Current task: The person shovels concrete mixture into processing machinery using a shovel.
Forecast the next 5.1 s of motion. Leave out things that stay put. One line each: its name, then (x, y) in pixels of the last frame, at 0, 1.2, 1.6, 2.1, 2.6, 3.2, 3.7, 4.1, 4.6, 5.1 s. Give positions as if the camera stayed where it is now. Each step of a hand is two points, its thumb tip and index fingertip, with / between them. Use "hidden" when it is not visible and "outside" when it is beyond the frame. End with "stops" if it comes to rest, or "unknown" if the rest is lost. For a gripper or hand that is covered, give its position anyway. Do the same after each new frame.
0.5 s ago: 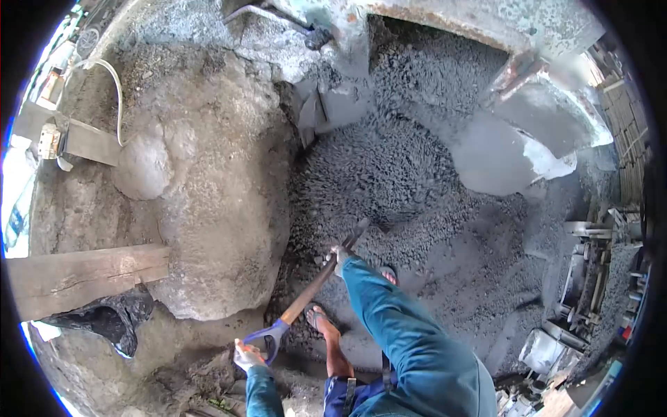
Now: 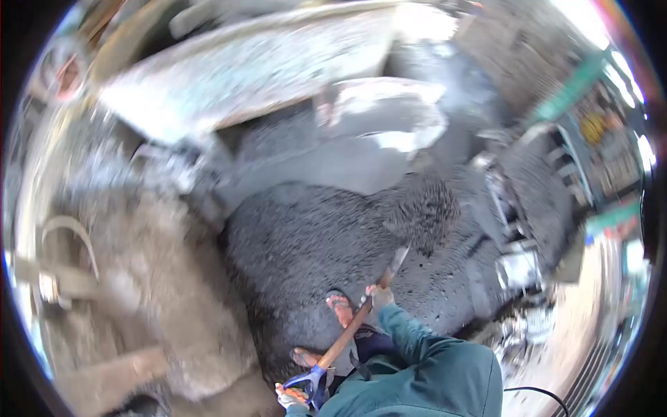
shovel with wooden shaft and blue D-handle: (360, 318) (304, 341) (272, 344) (328, 331) (505, 193) (459, 286) (357, 373) (357, 365) (360, 350) (308, 409)
left hand: (272, 384)/(289, 392) outside outside (256, 406)/(273, 413) (380, 241)/(375, 240) (311, 349)/(313, 344) outside (322, 416)/(291, 398) (337, 393)/(325, 387) outside
right hand: (369, 288)/(371, 288) (296, 333)/(297, 334) (265, 338)/(266, 340) (323, 318)/(323, 321) (519, 165)/(517, 167) (449, 287)/(449, 279) (375, 341)/(373, 342) (367, 336)/(365, 336) (359, 325)/(358, 324) (305, 396)/(307, 392)

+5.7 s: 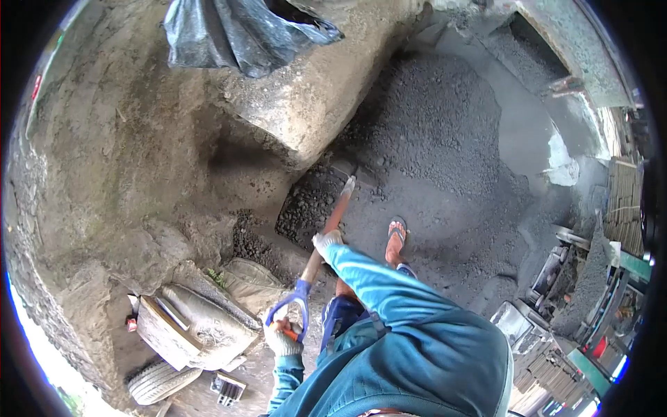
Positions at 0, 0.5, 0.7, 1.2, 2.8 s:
shovel with wooden shaft and blue D-handle: (325, 238) (320, 240) (324, 246) (290, 255) (511, 259)
left hand: (282, 320)/(280, 316) (284, 324)/(281, 320) (274, 329)/(272, 320) (239, 337)/(236, 336) (486, 197)/(484, 199)
right hand: (322, 232)/(333, 231) (315, 253)/(320, 244) (313, 252)/(321, 251) (280, 260)/(293, 264) (547, 361)/(547, 335)

